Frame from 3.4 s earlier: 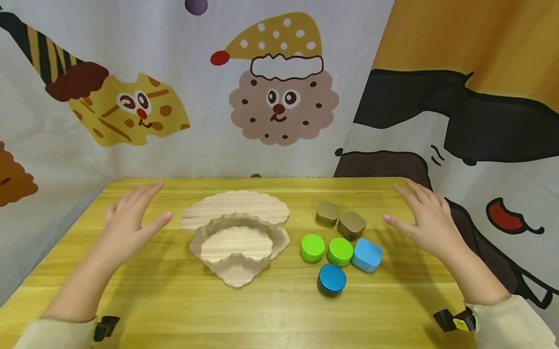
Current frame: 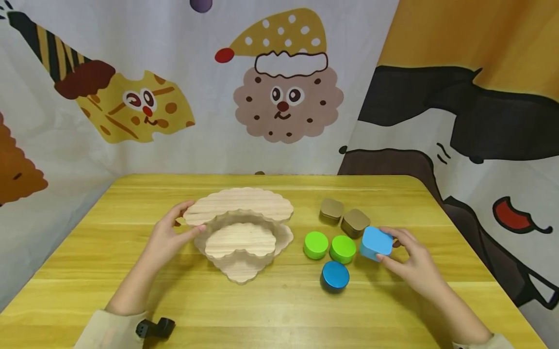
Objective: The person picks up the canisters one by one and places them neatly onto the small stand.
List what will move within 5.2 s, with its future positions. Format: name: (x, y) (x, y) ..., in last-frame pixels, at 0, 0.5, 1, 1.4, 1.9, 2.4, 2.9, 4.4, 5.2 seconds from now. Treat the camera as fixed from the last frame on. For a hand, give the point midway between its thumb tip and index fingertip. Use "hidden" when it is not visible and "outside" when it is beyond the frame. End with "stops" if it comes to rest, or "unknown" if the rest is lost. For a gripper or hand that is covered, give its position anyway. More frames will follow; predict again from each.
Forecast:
light blue square canister: (376, 243) (362, 236) (339, 221) (311, 218) (282, 211) (252, 202) (228, 197) (199, 202) (198, 204)
right hand: (381, 244) (367, 237) (343, 222) (315, 217) (285, 212) (255, 200) (230, 195) (200, 198) (198, 201)

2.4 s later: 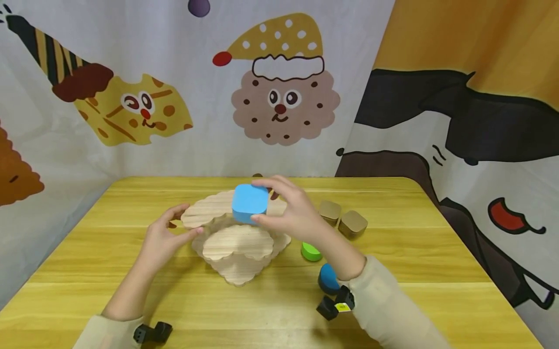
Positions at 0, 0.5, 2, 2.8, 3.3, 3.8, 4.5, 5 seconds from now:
light blue square canister: (250, 204) (225, 198) (197, 203) stops
right hand: (253, 202) (228, 197) (198, 200) (196, 203) (200, 199) (229, 198) (300, 219) (323, 229)

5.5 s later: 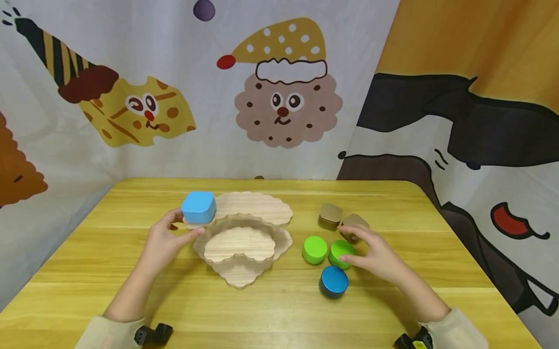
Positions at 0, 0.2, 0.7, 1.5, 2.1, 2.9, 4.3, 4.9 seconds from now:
green round canister: (341, 254) (341, 254) (342, 253) (342, 253) (344, 247) (329, 232) (276, 196) (251, 188)
right hand: (340, 244) (343, 247) (344, 253) (343, 251) (344, 246) (331, 233) (276, 194) (250, 186)

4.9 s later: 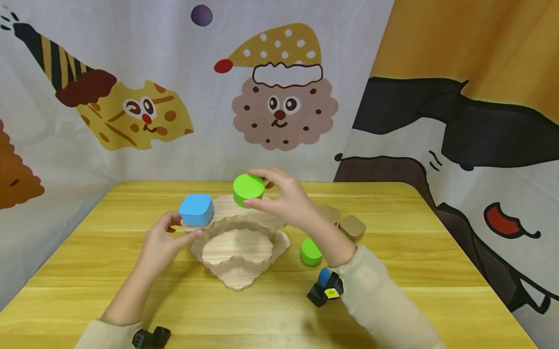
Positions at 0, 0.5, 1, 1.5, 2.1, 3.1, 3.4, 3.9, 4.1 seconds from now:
green round canister: (248, 190) (236, 190) (229, 194) (226, 199) stops
right hand: (248, 188) (233, 187) (226, 190) (223, 195) (223, 196) (259, 200) (276, 214) (301, 232) (306, 236)

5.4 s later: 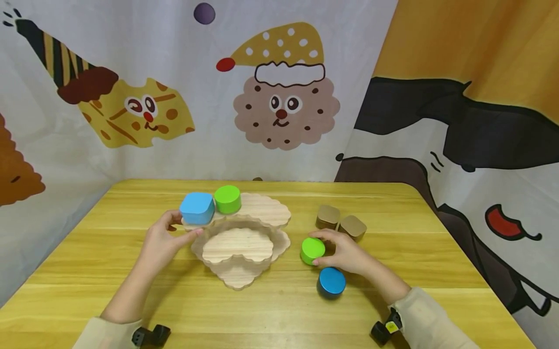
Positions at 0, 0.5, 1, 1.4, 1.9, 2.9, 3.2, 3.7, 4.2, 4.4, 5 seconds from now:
green round canister: (313, 251) (314, 249) (314, 242) (311, 236) (300, 225) (275, 201) (269, 196) (257, 193) (254, 196) stops
right hand: (312, 251) (312, 248) (313, 240) (309, 235) (298, 224) (273, 197) (266, 193) (254, 190) (251, 192) stops

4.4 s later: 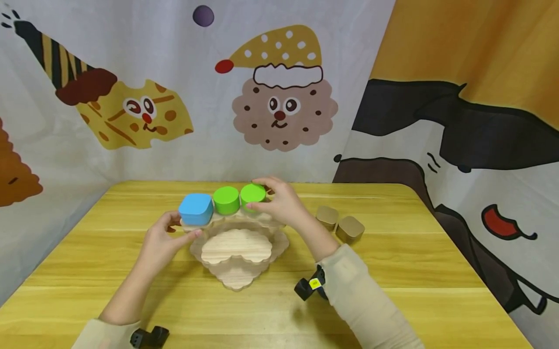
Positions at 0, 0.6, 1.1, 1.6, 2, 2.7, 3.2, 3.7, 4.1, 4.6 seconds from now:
right hand: (250, 193) (250, 195) (265, 195) (291, 216) (306, 239) (323, 270) (327, 282) (327, 285) (327, 284) (325, 275)

